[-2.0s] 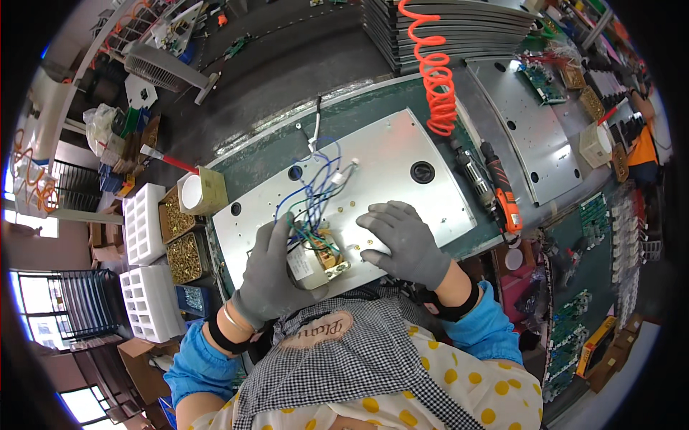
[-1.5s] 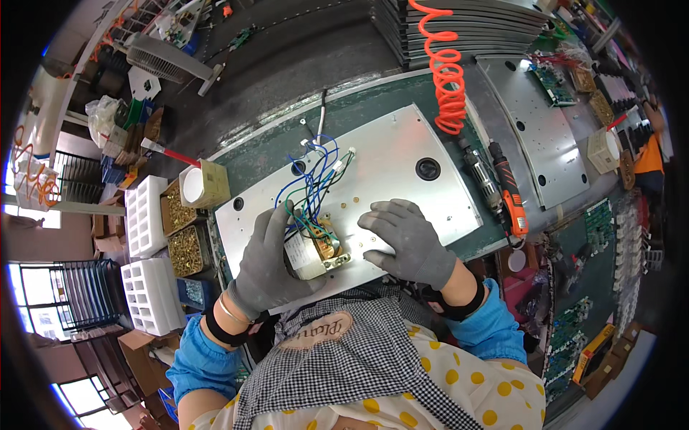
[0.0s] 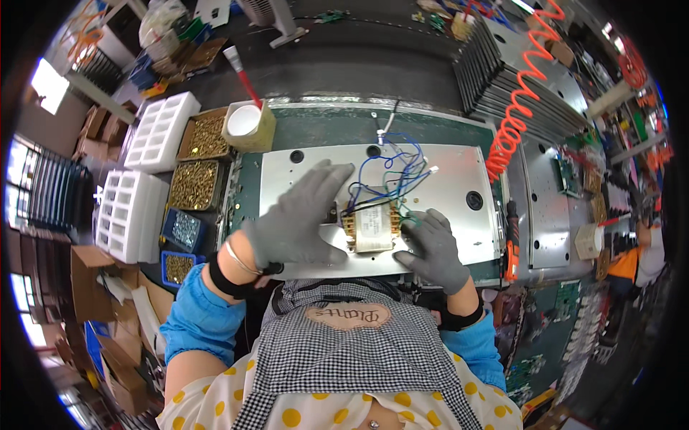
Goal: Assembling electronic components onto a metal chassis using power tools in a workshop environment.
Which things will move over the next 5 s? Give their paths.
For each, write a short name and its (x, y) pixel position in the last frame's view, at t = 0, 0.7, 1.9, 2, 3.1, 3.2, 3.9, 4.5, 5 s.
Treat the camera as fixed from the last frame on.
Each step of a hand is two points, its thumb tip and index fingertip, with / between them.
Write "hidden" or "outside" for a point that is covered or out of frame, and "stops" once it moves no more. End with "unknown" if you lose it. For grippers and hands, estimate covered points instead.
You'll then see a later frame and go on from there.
transformer with blue wires: (372, 228) (390, 229) (381, 234) (378, 233) (375, 233) (374, 232) (373, 221) stops
handful of brass screws: hidden hidden hidden hidden (199, 137) (200, 136) hidden hidden (235, 203)
left hand: (336, 250)/(345, 167) (228, 250)/(214, 219) (232, 142)/(231, 142) (229, 142)/(228, 143) (200, 133)/(200, 128) (201, 133)/(203, 128) (233, 134)/(232, 137) (177, 170)/(188, 161) (218, 192)/(224, 179)
right hand: (400, 255)/(403, 224) (428, 250)/(430, 225) (428, 254)/(434, 232) (426, 252)/(432, 231) (423, 249)/(425, 228) (423, 249)/(425, 228) (420, 254)/(425, 235) (454, 244)/(453, 226) (484, 230)/(504, 218)

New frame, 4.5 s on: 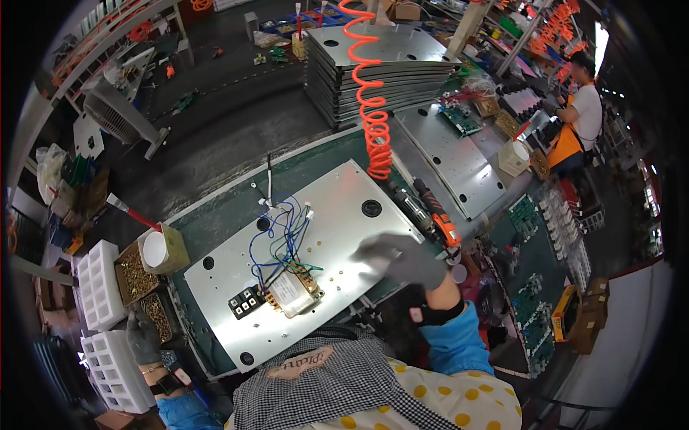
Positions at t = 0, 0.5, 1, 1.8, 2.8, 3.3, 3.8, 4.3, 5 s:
silver pneumatic screwdriver: (413, 211) (409, 198) (494, 213) (413, 303) (372, 182) (282, 203) (256, 209) (399, 232) (346, 319)
handful of brass screws: hidden (187, 327) (266, 313) (290, 319) hidden hidden hidden (230, 295) (245, 307)
left hand: (130, 316)/(134, 304) (169, 326)/(167, 312) (260, 323)/(267, 307) (286, 325)/(295, 313) (288, 308)/(253, 268) (291, 303)/(261, 272) (293, 305)/(263, 272) (230, 304)/(234, 285) (229, 306)/(259, 307)
right hand: (377, 260)/(368, 245) (410, 217)/(422, 195) (520, 220)/(486, 155) (390, 299)/(397, 221) (313, 217)/(321, 175) (266, 241)/(265, 196) (252, 245)/(241, 197) (398, 214)/(380, 149) (334, 299)/(344, 223)

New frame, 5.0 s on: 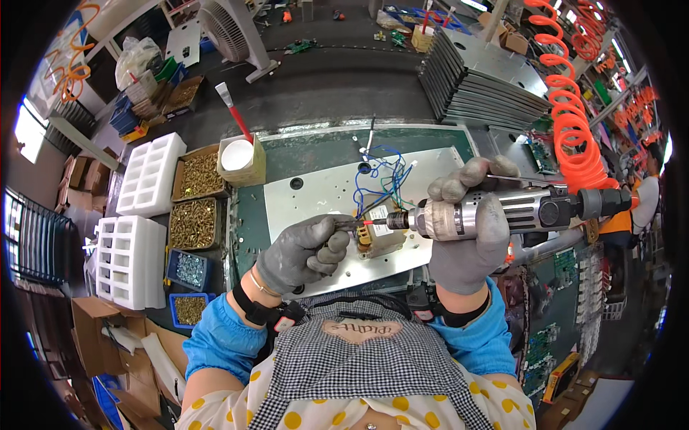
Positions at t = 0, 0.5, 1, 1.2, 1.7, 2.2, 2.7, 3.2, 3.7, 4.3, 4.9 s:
silver pneumatic screwdriver: (504, 214) (499, 212) (477, 212) (427, 232) (411, 219) (408, 219) (404, 216) (459, 186) (459, 180) (402, 164) (386, 155)
handful of brass screws: (339, 225) (338, 213) hidden hidden hidden hidden hidden (324, 229) (330, 235) (286, 232) hidden
left hand: (326, 217)/(350, 232) (331, 200)/(352, 231) (311, 195)/(318, 193) (314, 205)/(320, 202) (294, 206)/(301, 207) (271, 211)/(280, 200) (276, 211)/(282, 201) (322, 234)/(325, 226) (336, 243)/(336, 227) (296, 234)/(296, 219) (287, 224)/(293, 218)
right hand: (480, 210)/(498, 158) (479, 197)/(504, 160) (408, 236)/(419, 183) (364, 248)/(373, 206) (358, 243)/(359, 211) (359, 250)/(353, 218) (358, 252)/(350, 218) (429, 192)/(447, 135) (432, 177)/(445, 137) (354, 182)/(371, 138) (349, 180)/(357, 146)

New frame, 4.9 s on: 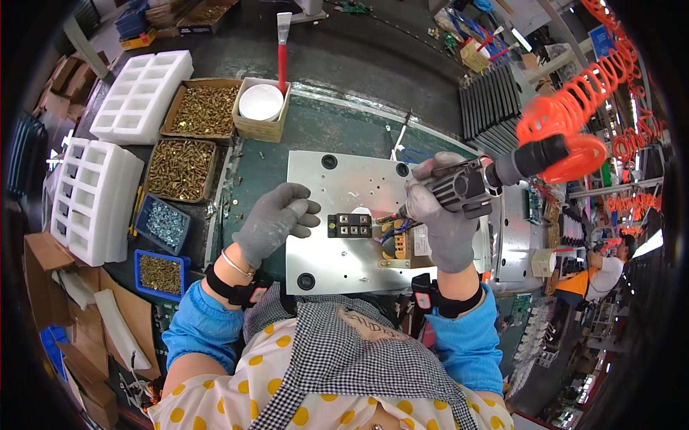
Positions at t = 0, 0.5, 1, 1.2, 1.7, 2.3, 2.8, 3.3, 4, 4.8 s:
silver pneumatic screwdriver: (463, 186) (460, 184) (465, 185) (501, 204) (516, 241) (525, 259) (518, 266) (473, 218) (464, 222) (495, 184)
left hand: (303, 203)/(308, 195) (311, 205)/(307, 205) (325, 216)/(326, 207) (340, 230)/(342, 221) (361, 258)/(363, 246) (375, 266)/(380, 238) (403, 264)/(399, 186) (403, 268)/(413, 194) (406, 272)/(417, 202) (410, 269)/(399, 191)
right hand: (414, 193)/(434, 161) (412, 191)/(431, 161) (413, 191)/(433, 162) (451, 206)/(479, 161) (492, 236)/(516, 194) (511, 247)/(530, 220) (484, 255)/(504, 234) (449, 238)/(459, 195) (442, 253)/(445, 205) (480, 194)/(490, 161)

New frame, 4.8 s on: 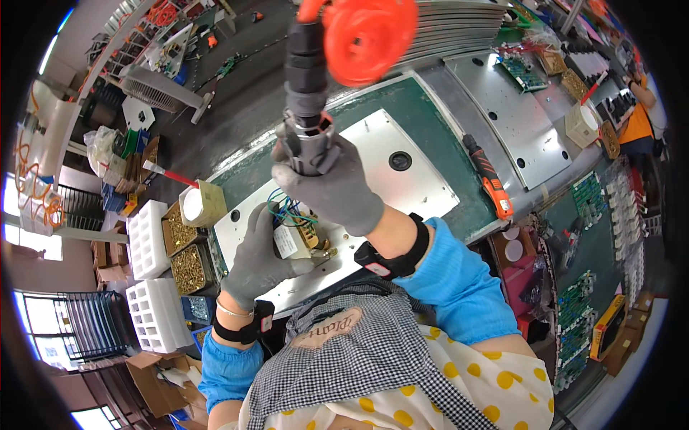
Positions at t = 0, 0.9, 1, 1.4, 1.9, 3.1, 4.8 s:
metal chassis plate: (332, 213) (332, 213) (332, 213) (332, 213) (332, 213) (342, 215) (345, 215)
silver pneumatic screwdriver: (310, 134) (219, 171) (224, 167) (216, 166) (219, 173) (159, 230) (193, 331)
left hand: (317, 267)/(276, 204) (315, 272)/(277, 207) (316, 272)/(280, 208) (315, 272)/(279, 209) (309, 272)/(269, 207) (260, 285)/(257, 257) (265, 277)/(264, 253)
right hand: (279, 170)/(284, 122) (245, 213)/(231, 173) (247, 211)/(231, 172) (244, 212)/(229, 190) (245, 219)/(229, 192) (279, 190)/(254, 92) (261, 334)/(241, 304)

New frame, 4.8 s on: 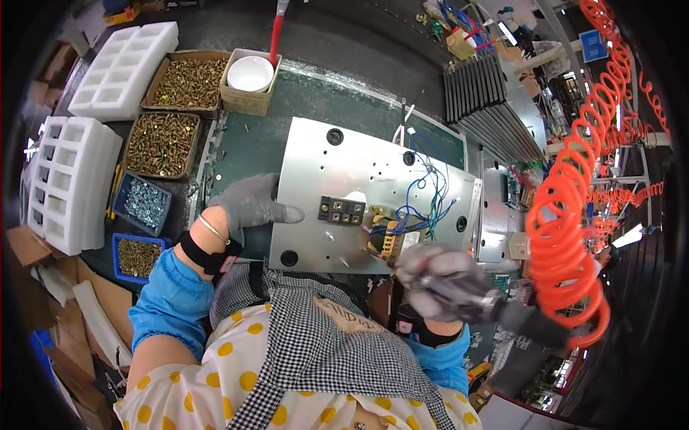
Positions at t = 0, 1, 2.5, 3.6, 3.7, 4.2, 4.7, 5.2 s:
silver pneumatic screwdriver: (463, 292) (474, 219) (453, 230) stops
green circuit board: hidden hidden (510, 294) (527, 282) (523, 252) (490, 231) (469, 200) (452, 192)
left hand: (296, 217)/(287, 186) (307, 189)/(296, 169) (289, 151)/(276, 138) (439, 289)/(446, 257) (434, 293)/(445, 261) (425, 185)/(399, 131) (377, 149)/(351, 123) (401, 258)/(390, 238)
right hand: (413, 300)/(439, 266) (417, 213)/(447, 184) (471, 256)/(475, 255) (521, 299)/(521, 299) (515, 277)/(517, 278) (477, 235)/(482, 237) (430, 203)/(435, 200) (415, 202)/(421, 198)

